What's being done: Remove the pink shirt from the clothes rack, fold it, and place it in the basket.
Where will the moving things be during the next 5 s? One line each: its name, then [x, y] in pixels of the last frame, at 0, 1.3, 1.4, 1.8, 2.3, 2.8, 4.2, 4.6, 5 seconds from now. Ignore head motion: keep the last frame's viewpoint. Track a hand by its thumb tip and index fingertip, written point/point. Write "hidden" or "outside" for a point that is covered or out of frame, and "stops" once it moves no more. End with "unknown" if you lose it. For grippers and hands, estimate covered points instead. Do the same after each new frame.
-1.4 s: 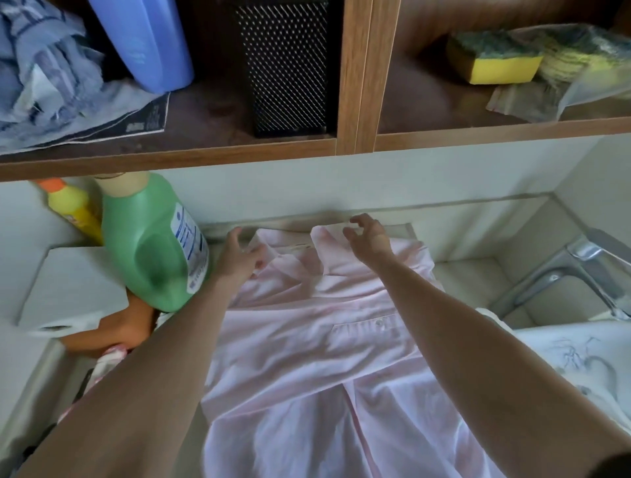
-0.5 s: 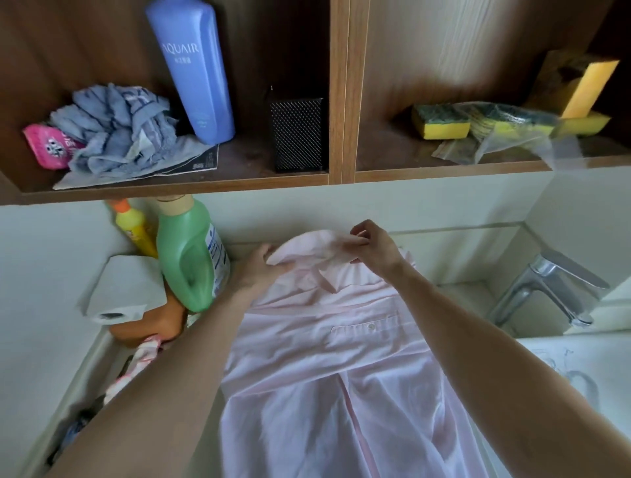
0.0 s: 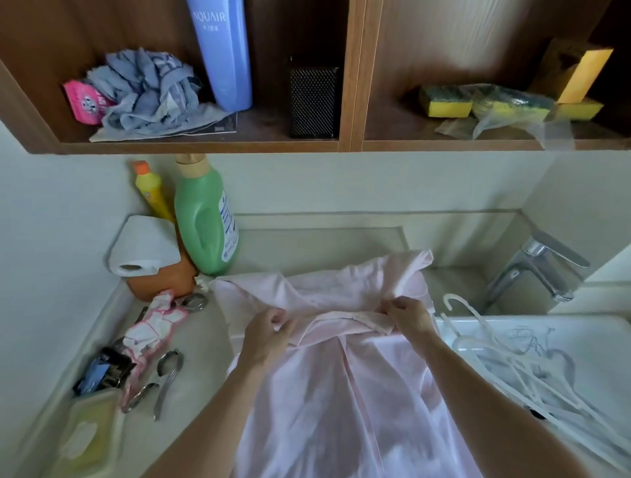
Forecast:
pink shirt: [345, 375] [342, 371] [341, 367] [341, 360] [344, 369] [343, 369] [334, 321] [338, 328] [349, 349]
left hand: [293, 320]/[287, 316] [260, 289]/[257, 272] [257, 288]/[260, 259] [230, 287]/[235, 290] [279, 286]/[275, 276] [282, 302]/[284, 284] [245, 237]/[237, 248] [251, 262]/[259, 245] [253, 311]/[265, 302]
right hand: [381, 300]/[381, 312] [389, 272]/[394, 271] [388, 271]/[400, 255] [422, 261]/[420, 260] [367, 267]/[365, 263] [377, 286]/[384, 270] [403, 226]/[405, 237] [398, 249]/[400, 241] [442, 273]/[429, 261]

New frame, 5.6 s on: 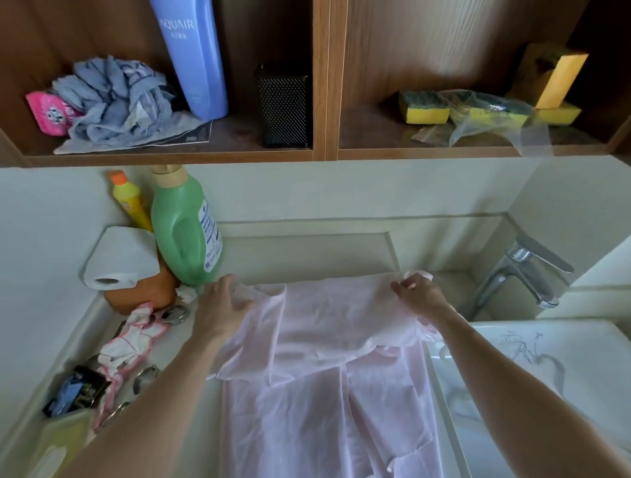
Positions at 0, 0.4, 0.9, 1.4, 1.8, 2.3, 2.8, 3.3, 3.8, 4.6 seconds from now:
pink shirt: [330, 370] [326, 363] [332, 364] [332, 370] [333, 377] [330, 379] [329, 370] [326, 356] [325, 336] [331, 335]
left hand: [252, 304]/[232, 282] [208, 286]/[209, 295] [251, 289]/[250, 287] [249, 297]/[242, 277] [229, 327]/[226, 311] [288, 335]/[276, 305] [275, 322]/[265, 279] [235, 277]/[224, 274] [243, 371]/[236, 371] [241, 311]/[229, 309]
right hand: [391, 282]/[397, 288] [415, 286]/[419, 297] [424, 286]/[425, 281] [415, 275]/[418, 266] [434, 300]/[436, 308] [350, 310]/[352, 284] [381, 303]/[394, 282] [374, 265]/[379, 256] [409, 330]/[387, 298] [381, 282]/[393, 267]

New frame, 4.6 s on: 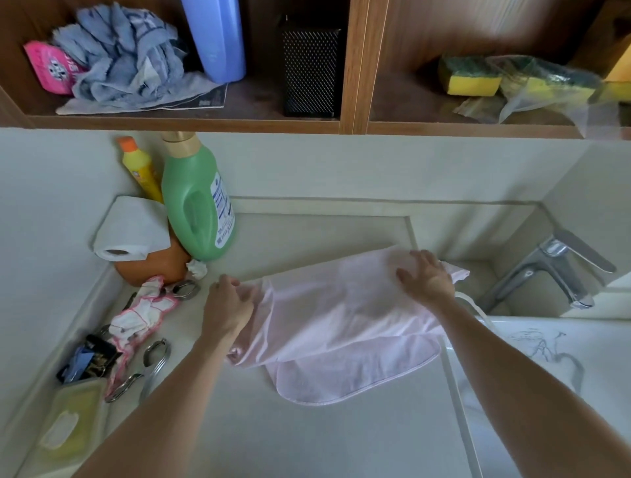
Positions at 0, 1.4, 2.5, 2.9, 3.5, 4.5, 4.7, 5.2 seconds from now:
pink shirt: [343, 320] [338, 324] [342, 314] [341, 343] [342, 347] [340, 390] [342, 425] [384, 454]
left hand: [252, 291]/[240, 288] [284, 295]/[272, 273] [247, 352]/[252, 331] [319, 310]/[308, 283] [304, 377]/[284, 306] [333, 367]/[301, 328] [348, 404]/[321, 371] [385, 352]/[393, 315]
right hand: [398, 270]/[412, 254] [363, 265]/[364, 253] [432, 308]/[419, 295] [348, 294]/[347, 287] [404, 299]/[415, 282] [378, 385]/[385, 353] [383, 397]/[408, 361] [427, 398]/[481, 339]

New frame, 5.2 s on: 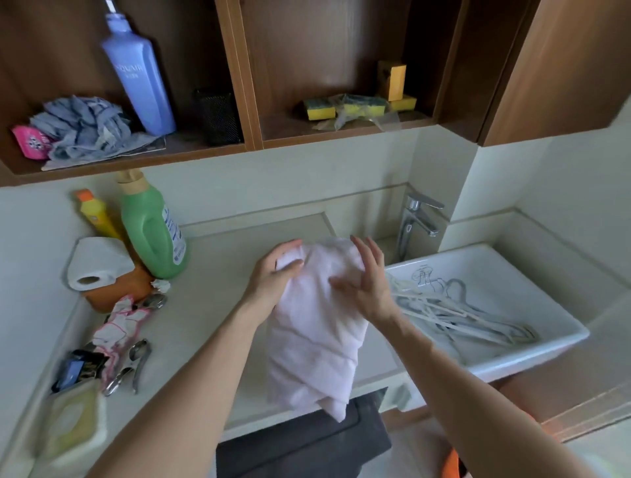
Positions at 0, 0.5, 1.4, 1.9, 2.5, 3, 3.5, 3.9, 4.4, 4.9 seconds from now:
pink shirt: [315, 325] [340, 264] [334, 250] [364, 266] [473, 437] outside outside [616, 474] outside outside
left hand: [301, 266]/[300, 242] [299, 206]/[298, 181] [311, 208]/[311, 188] [350, 261]/[332, 212] [439, 396]/[436, 362] [538, 360]/[588, 394] outside [577, 448]/[575, 445] [494, 473]/[489, 471] [497, 474]/[505, 459]
right hand: [331, 283]/[351, 241] [400, 219]/[392, 217] [321, 229]/[317, 195] [352, 220]/[350, 195] [482, 354]/[474, 315] outside outside outside outside outside

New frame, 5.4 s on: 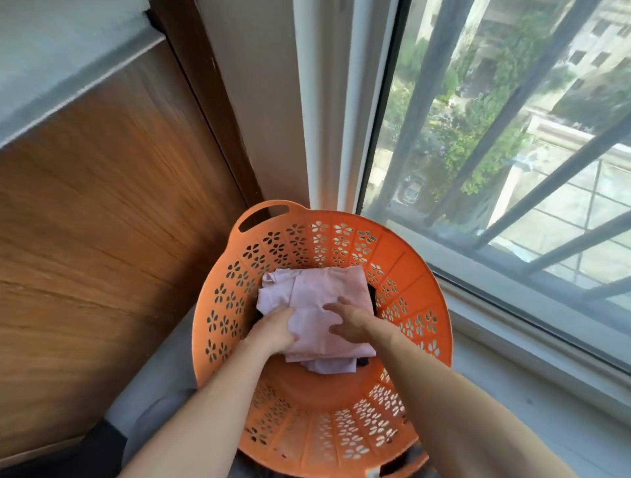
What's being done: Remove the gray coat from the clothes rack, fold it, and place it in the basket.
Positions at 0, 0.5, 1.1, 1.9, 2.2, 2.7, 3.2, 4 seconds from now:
left hand: [298, 335]/[294, 304] [367, 332]/[384, 284] unknown
right hand: [331, 327]/[327, 303] [561, 296]/[450, 264] unknown

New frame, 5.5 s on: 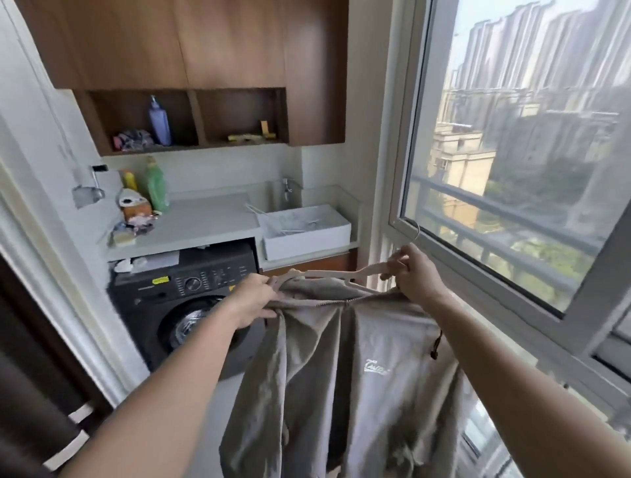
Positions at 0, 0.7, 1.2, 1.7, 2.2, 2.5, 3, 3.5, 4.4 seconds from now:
gray hooded coat: [350, 379] [247, 273] [246, 250] [255, 251] [251, 255] [250, 253] [235, 240] [212, 210] [225, 247]
white hanger with metal hook: [380, 271] [258, 176] [285, 179] [301, 208] [299, 218] [299, 218] hidden hidden hidden
white plastic hanger: hidden [269, 218] [269, 218] [269, 218] [268, 215] [275, 218] [245, 187] hidden hidden
left hand: [280, 295]/[284, 291] [220, 201]/[220, 200] [236, 185]/[238, 185] [238, 183]/[240, 181] [234, 189]/[237, 188] [229, 188]/[231, 187] [197, 173]/[196, 166] [151, 153]/[149, 147] [191, 204]/[172, 201]
right hand: [393, 264]/[391, 263] [275, 176]/[277, 171] [295, 167]/[293, 165] [295, 195]/[291, 196] [260, 219]/[260, 220] [276, 221]/[277, 222] [228, 187]/[234, 201] [211, 158]/[205, 149] [225, 191]/[218, 183]

